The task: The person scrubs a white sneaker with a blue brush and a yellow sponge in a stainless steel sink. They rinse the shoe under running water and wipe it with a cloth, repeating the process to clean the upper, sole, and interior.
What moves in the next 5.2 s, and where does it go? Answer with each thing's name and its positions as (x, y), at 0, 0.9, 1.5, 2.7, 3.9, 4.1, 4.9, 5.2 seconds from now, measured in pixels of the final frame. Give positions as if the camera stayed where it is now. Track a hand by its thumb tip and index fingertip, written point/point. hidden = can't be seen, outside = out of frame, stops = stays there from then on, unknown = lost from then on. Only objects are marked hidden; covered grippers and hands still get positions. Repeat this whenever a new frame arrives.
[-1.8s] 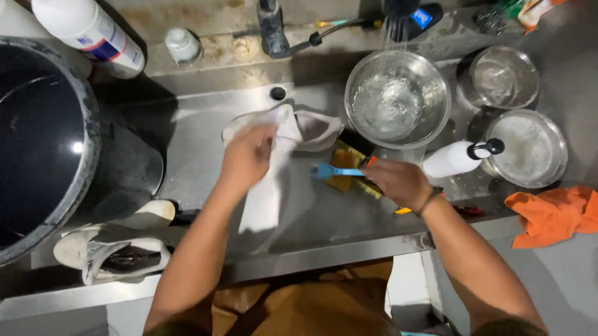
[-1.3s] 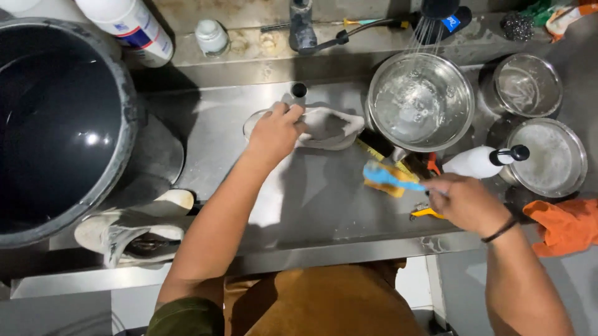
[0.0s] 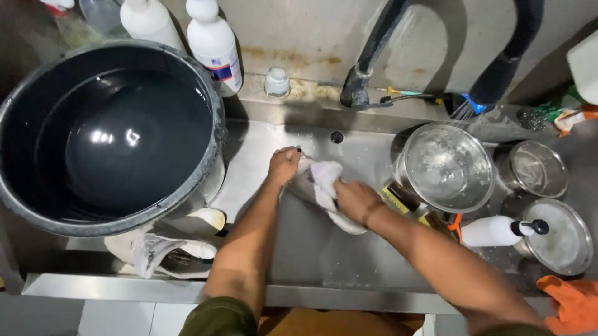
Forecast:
white HOKA sneaker: (322, 189) (333, 199) (328, 199) (338, 208) (336, 203) (340, 207) (339, 219) (336, 211)
blue scrub brush: hidden hidden hidden hidden hidden (375, 220) (365, 226) (419, 217)
left hand: (300, 148)/(300, 150) (302, 159)/(308, 176) (308, 159)/(314, 172) (316, 179)/(317, 183) (320, 181)/(314, 187) (316, 180)/(312, 187) (351, 213)/(346, 184) (343, 221)/(336, 206)
right hand: (334, 198)/(332, 196) (355, 219)/(358, 221) (334, 214)/(336, 214) (352, 218)/(355, 219) (364, 216)/(363, 222) (381, 227)/(379, 230) (382, 242)/(375, 233) (457, 238)/(437, 226)

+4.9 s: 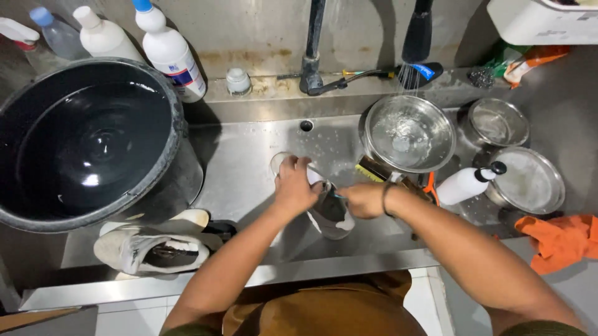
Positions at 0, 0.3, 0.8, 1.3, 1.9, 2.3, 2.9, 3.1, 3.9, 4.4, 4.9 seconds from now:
white HOKA sneaker: (316, 196) (314, 191) (299, 186) (294, 192) (292, 178) (293, 191) (295, 180) (296, 187) (298, 195) (297, 199) (299, 183)
blue scrub brush: (336, 194) (380, 174) (382, 152) (299, 195) (295, 178) (295, 189) (300, 181) (325, 191) (304, 189) (299, 195) (417, 142)
left hand: (321, 185)/(313, 159) (319, 197)/(309, 184) (277, 174)/(275, 158) (274, 185)/(283, 167) (284, 196)/(281, 168) (277, 188)/(279, 167) (290, 199)/(295, 169) (289, 192)/(279, 162) (287, 195)/(284, 170) (288, 198)/(281, 172) (296, 202)/(271, 199)
right hand: (353, 205)/(348, 201) (414, 184)/(398, 180) (401, 174)/(391, 169) (319, 209)/(318, 208) (312, 199)/(314, 200) (319, 201)/(317, 203) (317, 200)/(316, 199) (338, 200)/(335, 198) (320, 203)/(320, 206) (327, 206)/(325, 209) (422, 164)/(415, 157)

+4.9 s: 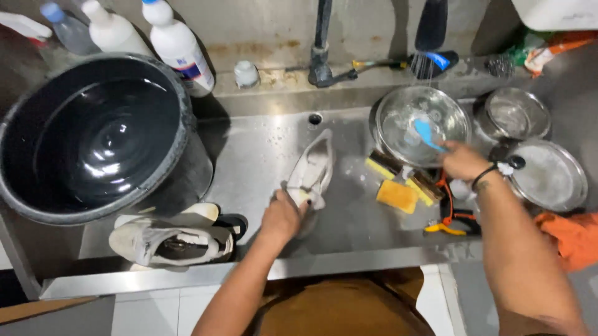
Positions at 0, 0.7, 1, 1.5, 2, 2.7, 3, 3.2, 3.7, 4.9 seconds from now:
white HOKA sneaker: (308, 179) (309, 186) (310, 181) (303, 183) (311, 184) (313, 190) (319, 189) (315, 186) (316, 180) (298, 173)
blue scrub brush: (431, 138) (302, 155) (309, 155) (293, 173) (313, 157) (305, 163) (311, 158) (319, 177) (386, 142) (341, 172)
left hand: (305, 198)/(280, 195) (306, 203)/(306, 181) (306, 202)/(298, 178) (301, 186)/(293, 168) (293, 170)/(291, 166) (298, 174)/(295, 166) (314, 200)/(296, 171) (311, 201)/(295, 173) (316, 217)/(312, 181) (296, 170)/(284, 158)
right hand: (436, 161)/(428, 153) (312, 175)/(311, 173) (319, 173)/(318, 171) (306, 186)/(310, 187) (318, 179)/(321, 178) (315, 175)/(319, 180) (325, 179)/(325, 180) (332, 184)/(331, 185) (412, 158)/(395, 155) (362, 178)/(356, 178)

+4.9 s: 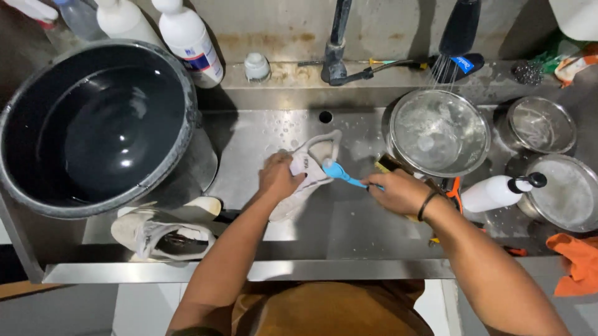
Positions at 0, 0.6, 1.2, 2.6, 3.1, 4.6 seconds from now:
blue scrub brush: (349, 177) (335, 191) (321, 187) (284, 210) (285, 210) (308, 199)
left hand: (302, 170)/(290, 157) (291, 182)/(299, 152) (289, 194)/(299, 163) (281, 180)/(279, 167) (285, 182)/(281, 171) (296, 183)/(297, 160)
right hand: (371, 187)/(365, 185) (359, 203)/(352, 197) (330, 187)/(330, 192) (305, 203)/(308, 205) (295, 210)/(300, 208) (330, 203)/(337, 206)

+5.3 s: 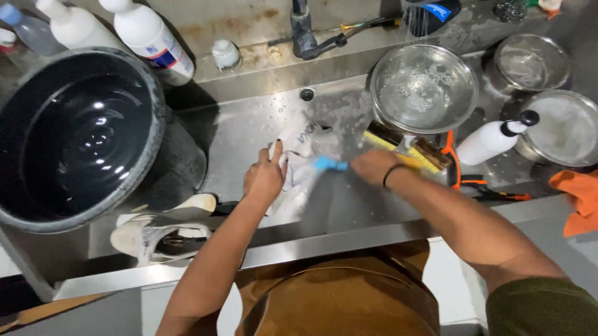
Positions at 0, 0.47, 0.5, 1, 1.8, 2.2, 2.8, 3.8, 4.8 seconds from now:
white HOKA sneaker: (294, 161) (292, 154) (292, 156) (288, 146) (280, 143) (276, 144) (281, 144) (282, 142) (293, 147)
blue scrub brush: (332, 164) (311, 176) (321, 170) (419, 102) (282, 157) (279, 168) (289, 159) (289, 154) (315, 149)
left hand: (287, 165)/(282, 145) (284, 162)/(281, 139) (282, 161)/(281, 138) (270, 155)/(275, 147) (264, 152)/(261, 143) (260, 153)/(259, 146) (267, 156)/(263, 149) (271, 156)/(269, 148) (289, 152)/(287, 144)
right hand: (346, 173)/(355, 179) (335, 173)/(343, 177) (338, 168)/(346, 173) (426, 125)/(423, 117) (297, 176)/(296, 183) (296, 183)/(290, 176) (304, 175)/(302, 177) (304, 172)/(304, 176) (329, 172)/(329, 174)

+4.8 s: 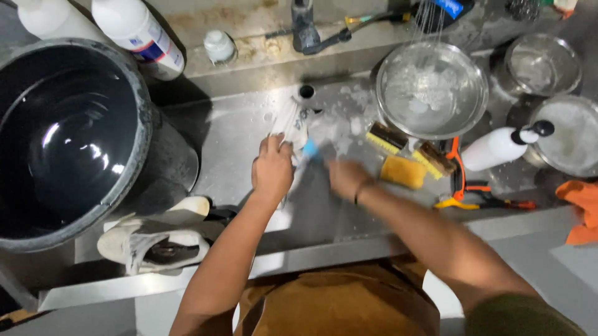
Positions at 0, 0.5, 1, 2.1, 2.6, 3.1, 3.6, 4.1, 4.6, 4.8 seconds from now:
white HOKA sneaker: (292, 149) (301, 150) (291, 147) (293, 150) (280, 150) (282, 145) (283, 149) (282, 146) (288, 142) (291, 144)
blue scrub brush: (315, 152) (439, 101) (319, 167) (313, 155) (264, 181) (290, 165) (287, 170) (312, 154) (316, 147) (296, 165)
left hand: (287, 155)/(285, 146) (305, 187)/(296, 179) (273, 170)/(280, 156) (292, 163)/(278, 146) (284, 159)/(263, 143) (272, 157)/(266, 140) (272, 159)/(270, 140) (271, 158)/(269, 141) (269, 137)/(267, 133) (268, 137)/(266, 131)
right hand: (329, 177)/(329, 179) (451, 131)/(441, 120) (340, 167)/(333, 164) (306, 168)/(312, 169) (279, 174)/(287, 174) (318, 166)/(311, 166) (314, 171)/(305, 167) (333, 168)/(323, 161) (323, 168)/(316, 160) (315, 175)/(311, 171)

